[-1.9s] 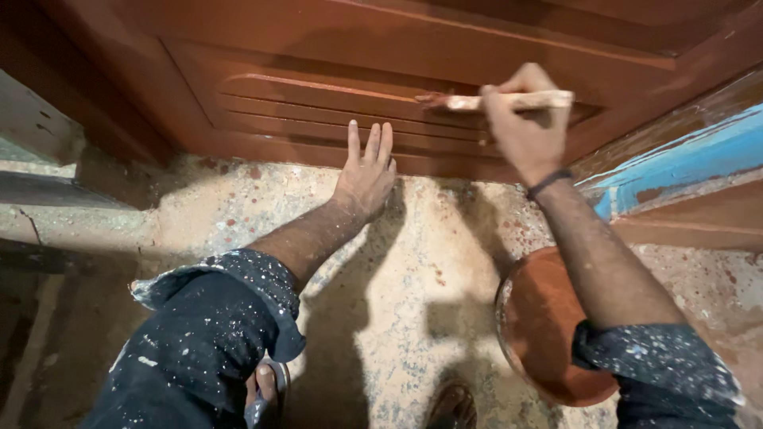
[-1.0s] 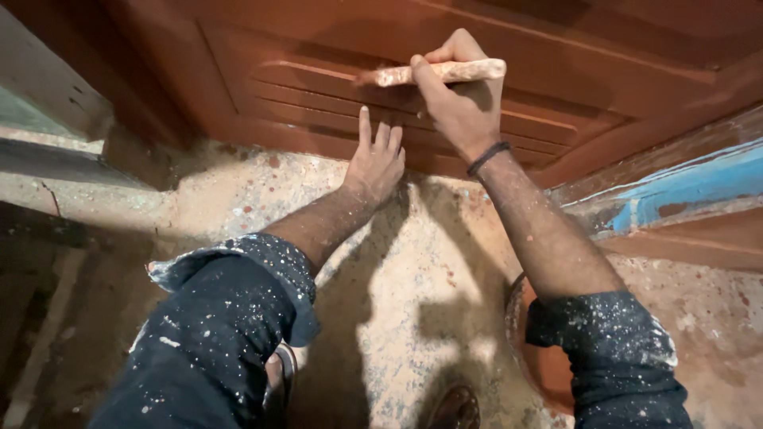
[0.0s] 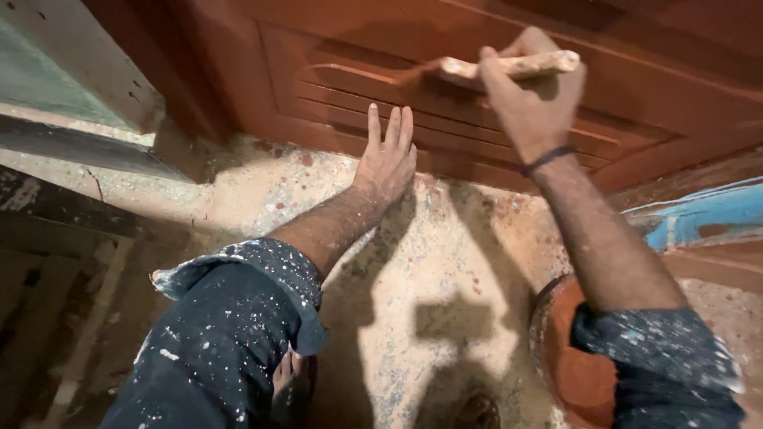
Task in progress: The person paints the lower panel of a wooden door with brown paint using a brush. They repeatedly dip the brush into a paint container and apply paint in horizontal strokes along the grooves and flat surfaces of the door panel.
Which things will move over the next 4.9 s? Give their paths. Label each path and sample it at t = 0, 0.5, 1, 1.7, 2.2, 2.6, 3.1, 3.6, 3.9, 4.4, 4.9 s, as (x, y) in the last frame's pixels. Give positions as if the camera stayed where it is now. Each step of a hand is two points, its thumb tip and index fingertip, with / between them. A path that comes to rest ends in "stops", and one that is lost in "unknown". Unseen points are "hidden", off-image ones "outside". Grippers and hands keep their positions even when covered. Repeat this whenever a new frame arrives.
wooden-handled paintbrush: (489, 70) (440, 52) (457, 79) (524, 90) (554, 104) (611, 133) (627, 132) (657, 143) (694, 147) (642, 149) (614, 142)
left hand: (408, 159)/(401, 138) (406, 155)/(402, 130) (421, 166)/(417, 143) (445, 168)/(442, 145) (467, 182)/(468, 153) (468, 190)/(473, 156) (477, 196)/(481, 165) (516, 196)/(522, 168) (525, 208)/(528, 183) (519, 208)/(517, 183) (507, 196)/(510, 169)
right hand: (484, 53)/(499, 72) (433, 34)/(440, 48) (457, 66)/(462, 72) (520, 82)/(520, 91) (560, 93)/(561, 103) (623, 122)/(630, 133) (639, 121)/(638, 125) (672, 130)/(669, 143) (701, 148)/(693, 154) (647, 144)/(642, 150) (618, 134)/(618, 145)

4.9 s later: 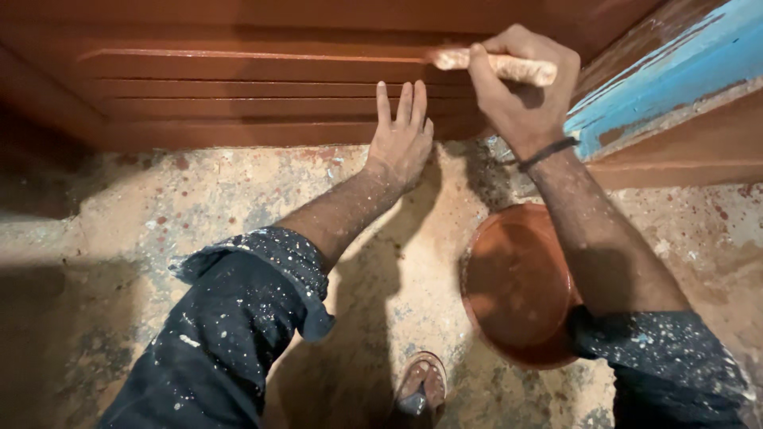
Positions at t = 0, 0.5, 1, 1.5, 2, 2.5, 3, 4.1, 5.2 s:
wooden-handled paintbrush: (483, 62) (486, 61) (496, 66) (518, 113) (471, 147) (475, 155) (482, 154) (450, 148) (414, 144)
left hand: (420, 147)/(416, 118) (407, 151)/(402, 116) (397, 158)/(390, 125) (412, 164)/(412, 135) (411, 164)/(412, 138) (392, 180)/(397, 150) (372, 179)/(371, 150) (341, 173)/(342, 141) (349, 166)/(348, 143)
right hand: (483, 51)/(489, 65) (492, 48)/(499, 60) (503, 53)/(513, 60) (522, 130)/(519, 122) (482, 180)/(479, 163) (490, 187)/(487, 173) (492, 182)/(491, 169) (470, 179)/(464, 167) (438, 173)/(432, 163)

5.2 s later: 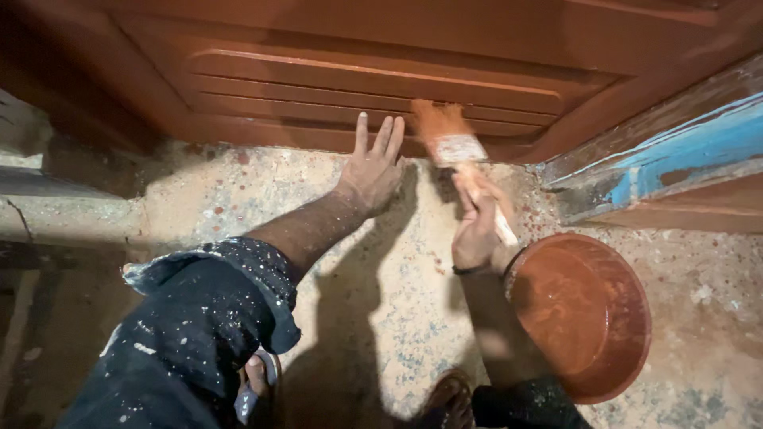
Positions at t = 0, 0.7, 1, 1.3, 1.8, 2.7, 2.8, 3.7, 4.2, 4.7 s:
wooden-handled paintbrush: (464, 163) (504, 175) (512, 151) (465, 183) (467, 172) (457, 108) (443, 124) (452, 89) (420, 90) (389, 100)
left hand: (395, 177)/(396, 154) (396, 188)/(402, 157) (399, 184)/(403, 155) (402, 180)/(404, 152) (399, 183)/(397, 152) (393, 155)/(383, 137) (388, 156)/(380, 138) (376, 166)/(372, 141) (369, 163)/(365, 138) (345, 177)/(345, 150)
right hand: (485, 194)/(479, 184) (521, 205)/(514, 195) (532, 196)/(527, 184) (487, 196)/(477, 191) (489, 184)/(480, 179) (462, 121)/(469, 120) (445, 126)/(456, 127) (464, 109)/(476, 110) (435, 111)/(447, 111) (394, 106)/(404, 107)

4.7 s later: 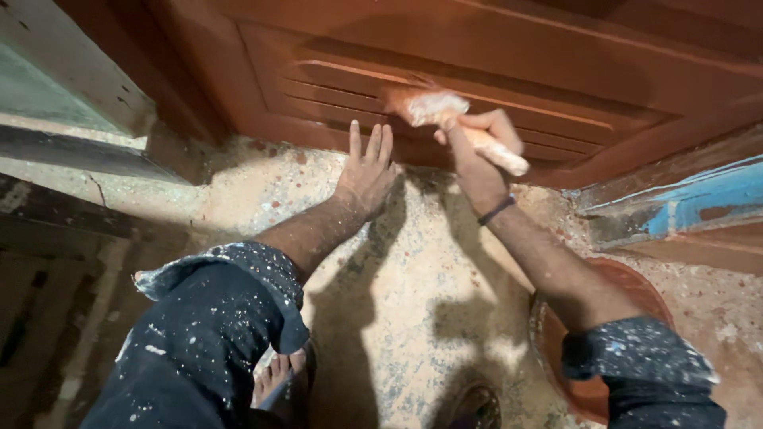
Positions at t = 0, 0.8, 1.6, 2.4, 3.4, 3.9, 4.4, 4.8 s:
wooden-handled paintbrush: (448, 118) (442, 123) (436, 142) (462, 123) (444, 146) (447, 145) (461, 114) (436, 141)
left hand: (388, 185)/(390, 160) (376, 182)/(372, 162) (382, 176)/(384, 153) (399, 174)/(394, 154) (386, 177)/(384, 156) (388, 175)/(390, 153) (385, 178)/(382, 157) (390, 174)/(389, 149)
right hand: (451, 124)/(461, 125) (453, 137)/(461, 138) (437, 139)/(443, 145) (465, 128)/(481, 132) (443, 143)/(452, 145) (448, 153)/(456, 155) (468, 127)/(482, 130) (436, 144)/(446, 145)

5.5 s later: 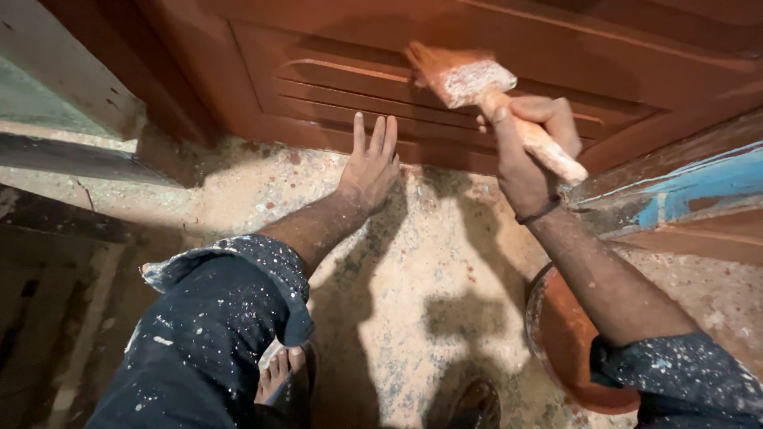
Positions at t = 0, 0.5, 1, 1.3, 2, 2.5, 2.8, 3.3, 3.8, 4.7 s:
wooden-handled paintbrush: (489, 97) (473, 107) (464, 120) (460, 148) (474, 156) (495, 145) (516, 128) (515, 144) (477, 173) (464, 185)
left hand: (391, 175)/(389, 147) (395, 186)/(390, 163) (391, 187)/(404, 160) (395, 186)/(388, 160) (402, 187)/(393, 164) (414, 191)/(417, 164) (406, 187)/(401, 169) (423, 181)/(423, 157) (412, 188)/(403, 167) (400, 175)/(398, 153)
right hand: (503, 113)/(516, 116) (483, 116)/(493, 122) (467, 124)/(480, 131) (465, 144)/(472, 149) (474, 152)/(484, 156) (498, 148)/(511, 155) (528, 136)/(537, 139) (512, 149)/(530, 153) (479, 172)/(490, 172) (463, 191)/(469, 194)

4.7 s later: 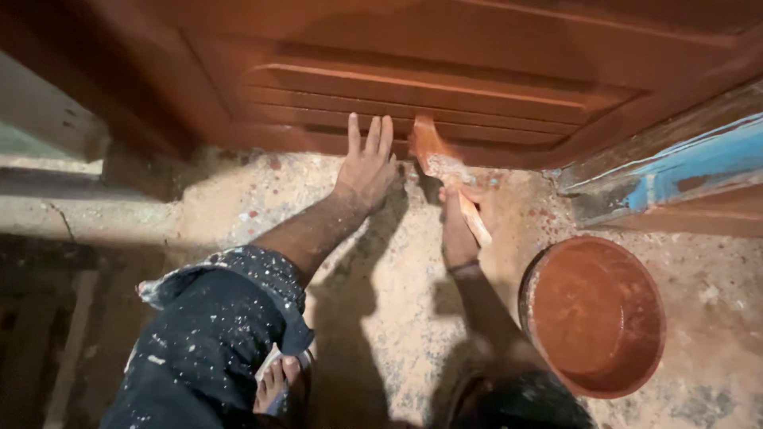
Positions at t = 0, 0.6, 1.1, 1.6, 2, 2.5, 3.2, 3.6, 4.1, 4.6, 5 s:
wooden-handled paintbrush: (451, 179) (424, 177) (417, 173) (399, 167) (419, 133) (393, 142) (402, 138) (414, 142) (408, 162) (406, 174) (419, 158)
left hand: (386, 172)/(383, 149) (377, 177)/(374, 153) (363, 177)/(356, 155) (359, 174)/(358, 153) (348, 173)/(344, 152) (343, 173)/(337, 154) (345, 177)/(341, 158) (351, 177)/(345, 159) (358, 179)/(355, 158) (364, 174)/(358, 154) (369, 171)/(365, 152)
right hand: (450, 184)/(456, 187) (425, 184)/(435, 188) (416, 183)/(431, 185) (400, 184)/(412, 183) (423, 181)/(438, 179) (398, 176)/(411, 175) (405, 176)/(420, 173) (414, 185)/(430, 186) (407, 177)/(419, 179) (407, 181)/(417, 184) (416, 176)/(430, 179)

